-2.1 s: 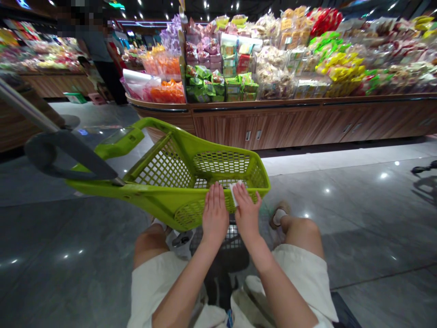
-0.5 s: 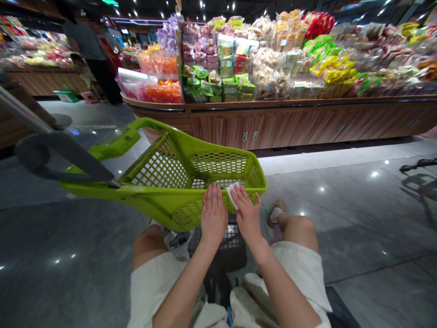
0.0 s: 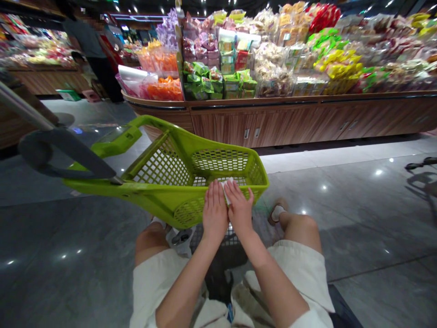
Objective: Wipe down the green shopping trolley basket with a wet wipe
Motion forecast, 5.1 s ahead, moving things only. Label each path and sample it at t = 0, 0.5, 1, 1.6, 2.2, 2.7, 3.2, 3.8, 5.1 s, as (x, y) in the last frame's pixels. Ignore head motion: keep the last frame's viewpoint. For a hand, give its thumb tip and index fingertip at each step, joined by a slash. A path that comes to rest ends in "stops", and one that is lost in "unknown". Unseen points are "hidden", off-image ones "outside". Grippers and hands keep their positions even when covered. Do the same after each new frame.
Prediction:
white wet wipe: (227, 189) (248, 188) (265, 189) (261, 188) (236, 188) (234, 187) (261, 187) (263, 187) (266, 189)
right hand: (236, 204)/(224, 185) (251, 201)/(245, 182) (267, 203)/(261, 183) (266, 203)/(258, 184) (247, 204)/(235, 185) (243, 202)/(232, 182) (263, 201)/(255, 183) (265, 202)/(259, 182) (268, 202)/(261, 183)

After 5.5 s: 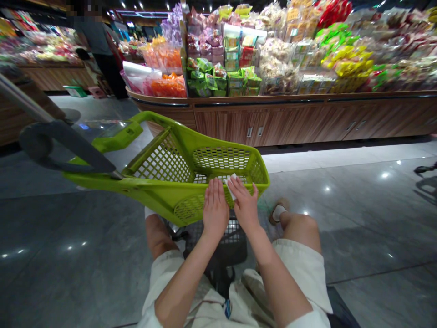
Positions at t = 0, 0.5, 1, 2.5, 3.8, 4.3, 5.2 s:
white wet wipe: (231, 185) (240, 186) (268, 188) (263, 188) (232, 188) (238, 186) (223, 187)
right hand: (240, 201)/(227, 182) (246, 201)/(237, 181) (271, 203)/(264, 184) (267, 203)/(259, 183) (244, 204)/(231, 184) (244, 202)/(235, 183) (231, 203)/(219, 184)

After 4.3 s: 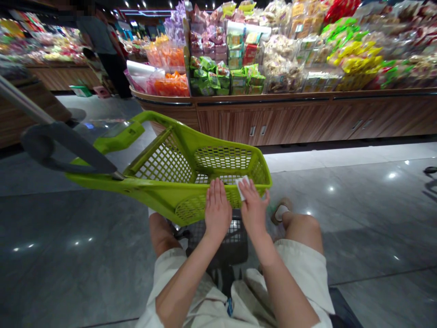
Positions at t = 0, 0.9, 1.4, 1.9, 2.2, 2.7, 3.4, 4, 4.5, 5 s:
white wet wipe: (241, 186) (226, 186) (268, 187) (245, 187) (262, 187) (248, 188) (232, 187) (227, 186) (268, 188) (228, 188)
right hand: (247, 202)/(238, 182) (234, 202)/(222, 183) (271, 201)/(264, 183) (256, 203)/(244, 184) (263, 202)/(256, 181) (258, 204)/(247, 184) (242, 203)/(229, 183) (236, 201)/(224, 183) (272, 202)/(265, 183) (235, 203)/(222, 185)

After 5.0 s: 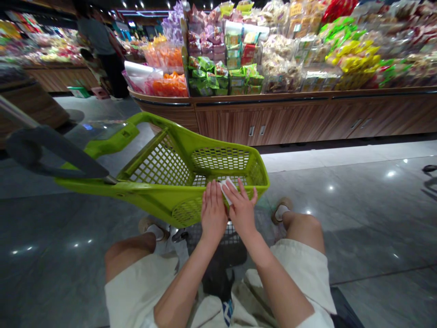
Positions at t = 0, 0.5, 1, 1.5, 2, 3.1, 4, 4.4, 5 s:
white wet wipe: (227, 189) (260, 185) (246, 187) (225, 187) (266, 188) (226, 188) (241, 188) (238, 186) (266, 188)
right hand: (235, 204)/(221, 185) (262, 201)/(254, 182) (257, 203)/(245, 184) (233, 202)/(220, 184) (269, 202)/(262, 182) (233, 203)/(220, 184) (253, 204)/(241, 184) (245, 202)/(235, 182) (270, 202)/(264, 183)

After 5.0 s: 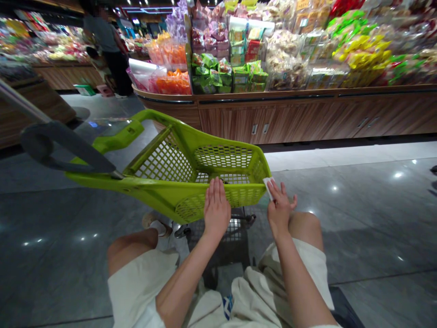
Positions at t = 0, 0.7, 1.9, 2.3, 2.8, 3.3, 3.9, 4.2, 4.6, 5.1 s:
green shopping trolley: (195, 168) (194, 167) (194, 167) (193, 167) (195, 167) (194, 167) (193, 167) (194, 168) (203, 163) (204, 159)
white wet wipe: (268, 187) (261, 186) (229, 185) (256, 186) (227, 186) (267, 187) (253, 186) (267, 186) (261, 197) (223, 214)
left hand: (225, 200)/(221, 180) (225, 200)/(221, 180) (225, 200)/(221, 180) (224, 200)/(220, 180) (225, 199)/(220, 180) (227, 200)/(221, 180) (229, 199)/(220, 180) (231, 199)/(222, 179) (223, 195)/(211, 175) (221, 202)/(212, 182)
right hand: (272, 201)/(266, 182) (268, 201)/(258, 182) (238, 201)/(228, 181) (264, 202)/(254, 182) (233, 201)/(220, 182) (271, 201)/(265, 182) (263, 201)/(251, 182) (277, 201)/(265, 183) (269, 212)/(258, 193) (228, 221)/(216, 209)

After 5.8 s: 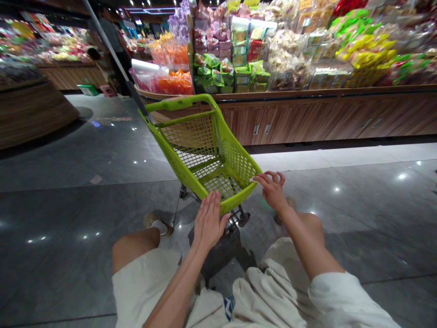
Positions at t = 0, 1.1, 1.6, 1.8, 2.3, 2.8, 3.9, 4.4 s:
green shopping trolley: (208, 159) (228, 156) (236, 156) stops
white wet wipe: (253, 179) (267, 190) (256, 196) (283, 188) (273, 188) (255, 191) (242, 194) (242, 194)
left hand: (228, 214)/(217, 192) (230, 215)/(225, 193) (237, 214)/(234, 192) (240, 213)/(237, 191) (238, 210)/(236, 188) (236, 210)/(234, 187) (239, 208)/(236, 187) (241, 207)/(237, 187)
right hand: (264, 185)/(252, 179) (275, 203)/(266, 186) (269, 212)/(257, 191) (286, 206)/(279, 183) (278, 204)/(270, 182) (268, 206)/(255, 187) (254, 209)/(241, 190) (251, 210)/(239, 191)

